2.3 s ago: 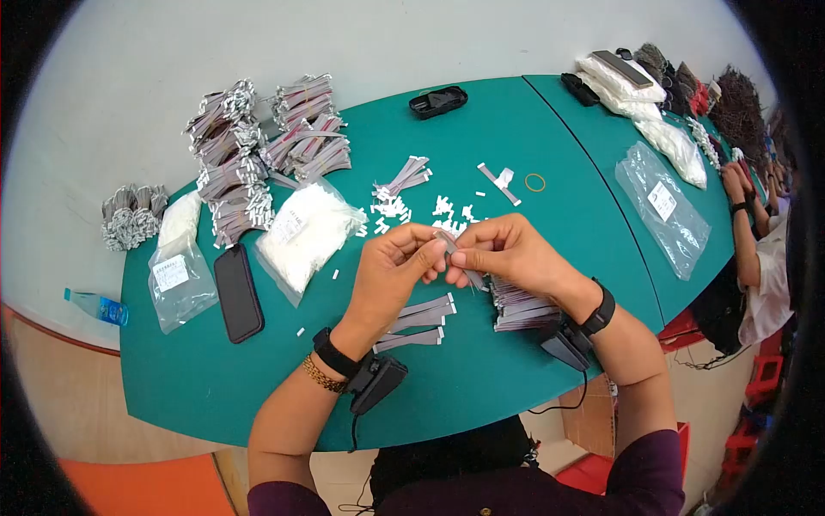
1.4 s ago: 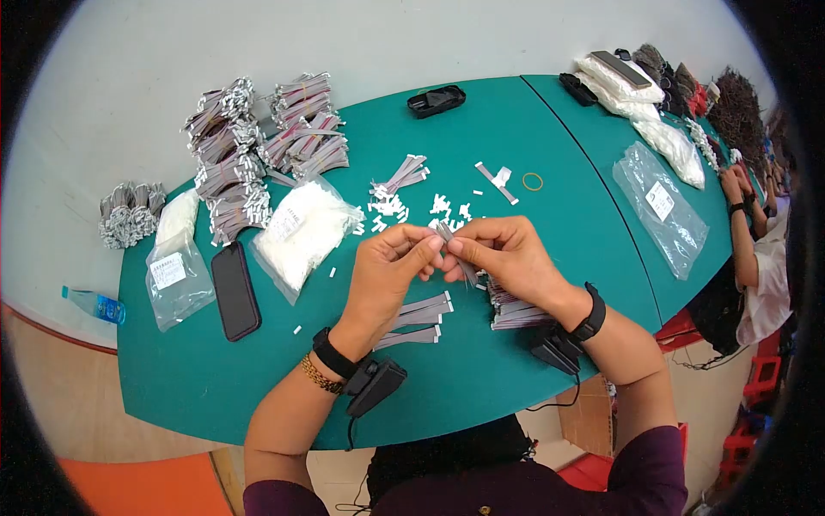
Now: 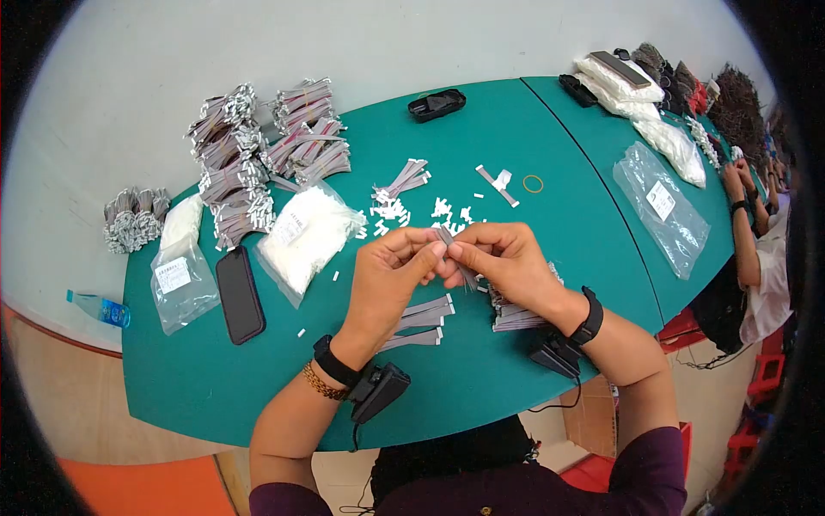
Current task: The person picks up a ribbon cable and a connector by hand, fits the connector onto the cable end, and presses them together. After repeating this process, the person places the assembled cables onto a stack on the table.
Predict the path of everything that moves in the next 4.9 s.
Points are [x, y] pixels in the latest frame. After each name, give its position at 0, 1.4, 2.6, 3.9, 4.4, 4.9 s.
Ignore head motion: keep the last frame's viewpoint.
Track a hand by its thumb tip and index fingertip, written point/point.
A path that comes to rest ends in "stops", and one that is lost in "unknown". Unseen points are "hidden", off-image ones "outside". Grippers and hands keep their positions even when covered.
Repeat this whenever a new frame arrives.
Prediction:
grey ribbon cable: [460, 261] [473, 271] [479, 265] [477, 262] [479, 260] [482, 256]
small white connector: hidden hidden [427, 242] [437, 246] [433, 243] [453, 254]
left hand: [440, 247]/[445, 240] [443, 249]/[447, 245] [424, 234]/[434, 228] [431, 245]/[438, 233] [427, 246]/[432, 234] [446, 262]/[446, 253]

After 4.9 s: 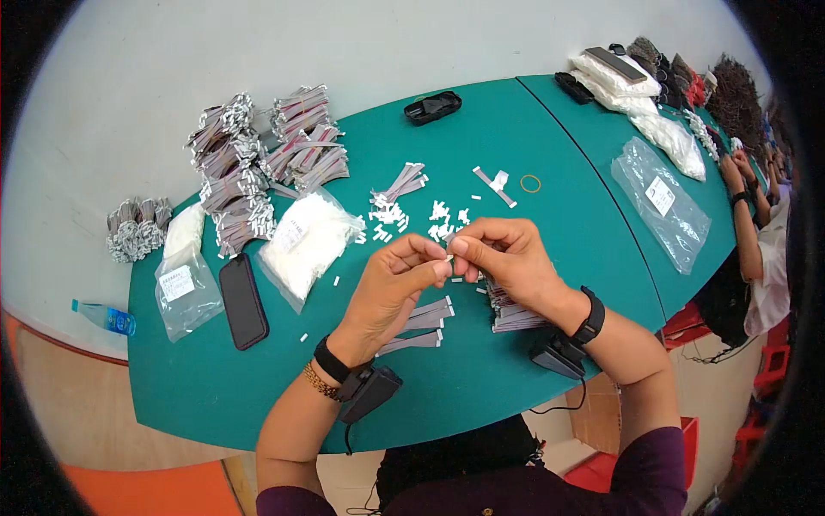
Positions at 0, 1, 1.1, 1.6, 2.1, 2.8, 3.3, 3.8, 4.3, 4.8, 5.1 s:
grey ribbon cable: [477, 258] [467, 265] [467, 264] [466, 264] [467, 264] [469, 265] [469, 271] [467, 272] [466, 273] [465, 273] [456, 268]
small white connector: [449, 257] [435, 252] [435, 252] [438, 254] [439, 256] [443, 256] [441, 263] [440, 263] [439, 263] [438, 262] [430, 256]
left hand: [441, 265]/[441, 255] [425, 246]/[438, 239] [427, 247]/[439, 240] [430, 250]/[442, 243] [433, 252]/[444, 245] [439, 251]/[448, 244] [439, 251]/[435, 272] [442, 258]/[433, 281] stops
right hand: [460, 244]/[450, 252] [450, 261]/[447, 272] unknown

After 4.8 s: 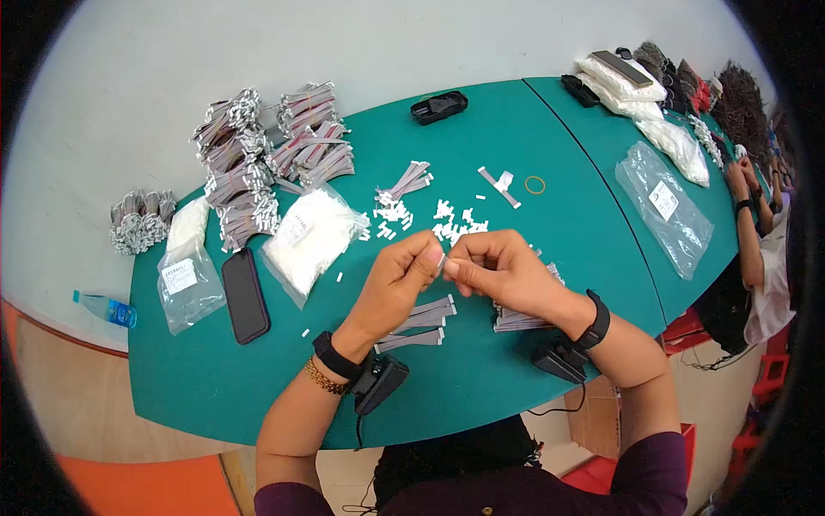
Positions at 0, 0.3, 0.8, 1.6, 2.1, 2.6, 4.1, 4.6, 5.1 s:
grey ribbon cable: [468, 272] [460, 267] [447, 259] [463, 218] [475, 231] [456, 264] [456, 268] stops
small white connector: [442, 261] [434, 254] [422, 244] [435, 243] [473, 270] [467, 293] [472, 299] [477, 297] [479, 295]
left hand: [439, 247]/[435, 273] [443, 252]/[435, 277] [417, 233]/[418, 257] [433, 247]/[433, 248] [461, 258]/[456, 255] [437, 245]/[441, 248] stops
right hand: [448, 267]/[456, 281] [448, 269]/[459, 287] [445, 264]/[452, 284] [487, 208]/[482, 214] [476, 226]/[466, 236] [454, 257]/[445, 263] [450, 264]/[447, 278] stops

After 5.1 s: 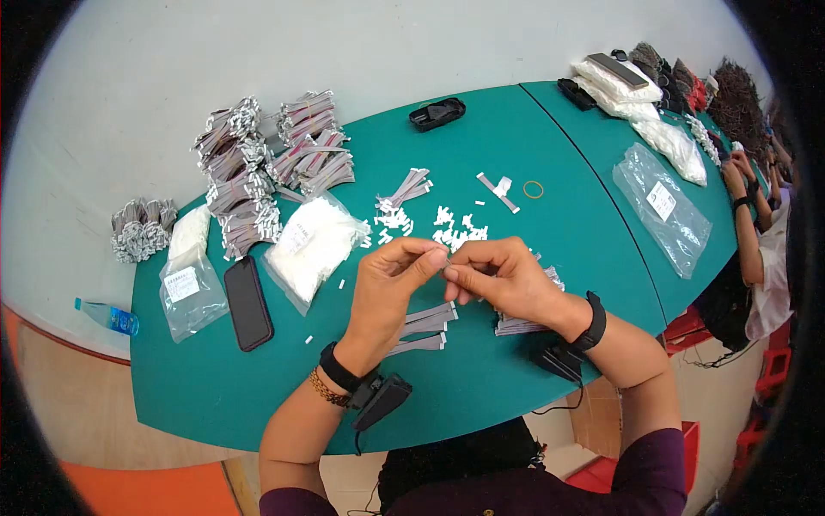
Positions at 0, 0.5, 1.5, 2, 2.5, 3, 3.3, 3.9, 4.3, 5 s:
left hand: [440, 257]/[443, 251] [440, 260]/[445, 251] [442, 255]/[445, 248] [445, 257]/[450, 243] [444, 255]/[448, 249] [448, 255]/[450, 249] [456, 286]/[450, 273] [453, 269]/[457, 260] [450, 262]/[460, 257] [429, 258]/[443, 247]
right hand: [452, 273]/[451, 286] [454, 263]/[443, 268] [454, 262]/[447, 268] [458, 253]/[449, 260] [454, 263]/[447, 270] [458, 254]/[452, 265] [461, 252]/[457, 264] [464, 249]/[458, 262] [464, 252]/[454, 262] [455, 271]/[451, 280]

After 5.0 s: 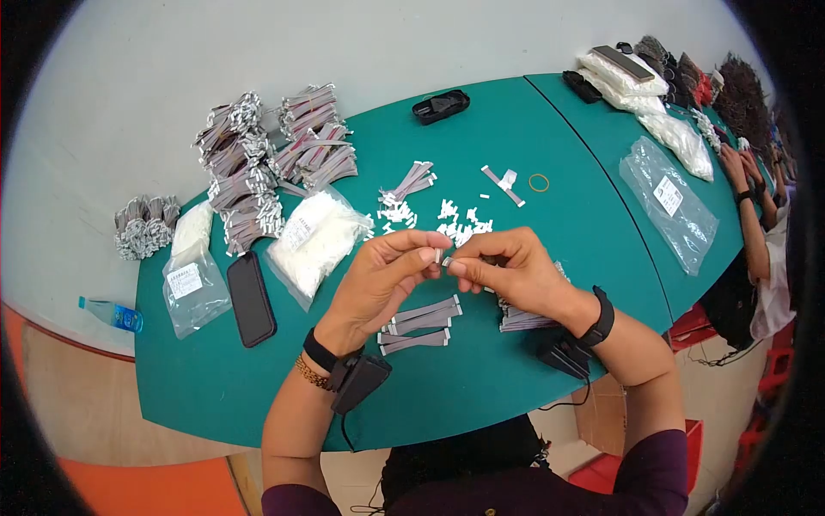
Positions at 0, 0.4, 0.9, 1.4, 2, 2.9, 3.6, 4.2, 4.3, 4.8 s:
left hand: [431, 253]/[446, 242] [434, 258]/[448, 242] [436, 261]/[449, 248] [438, 260]/[452, 249] [437, 263]/[451, 246] [436, 263]/[449, 247] [438, 266]/[446, 247] [437, 266]/[447, 259] stops

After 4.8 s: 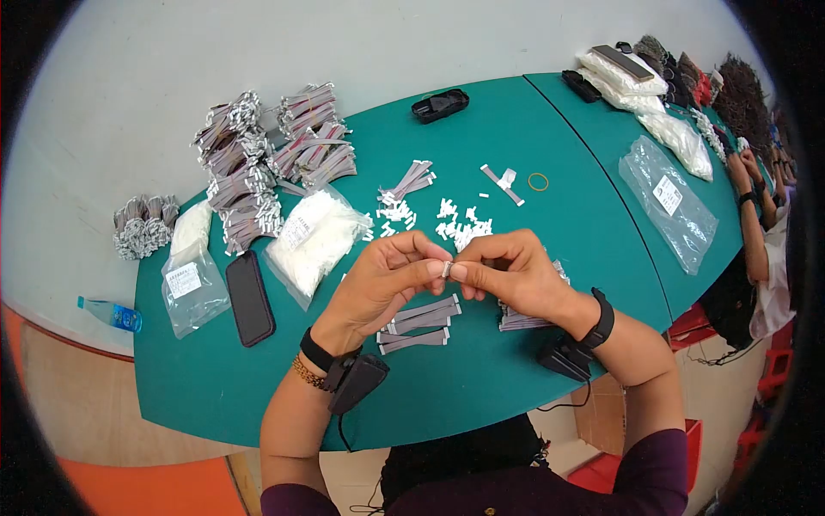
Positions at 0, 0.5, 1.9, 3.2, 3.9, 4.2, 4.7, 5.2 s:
small white connector: [445, 270] [446, 268] [450, 268] [450, 257] [447, 261] [446, 260] [444, 259] [438, 251]
left hand: [437, 267]/[441, 260] [437, 267]/[443, 258] [446, 268]/[450, 260] [443, 258]/[449, 247] [448, 252]/[440, 272] [453, 258]/[446, 274] [435, 242]/[435, 263] [442, 247]/[435, 260]

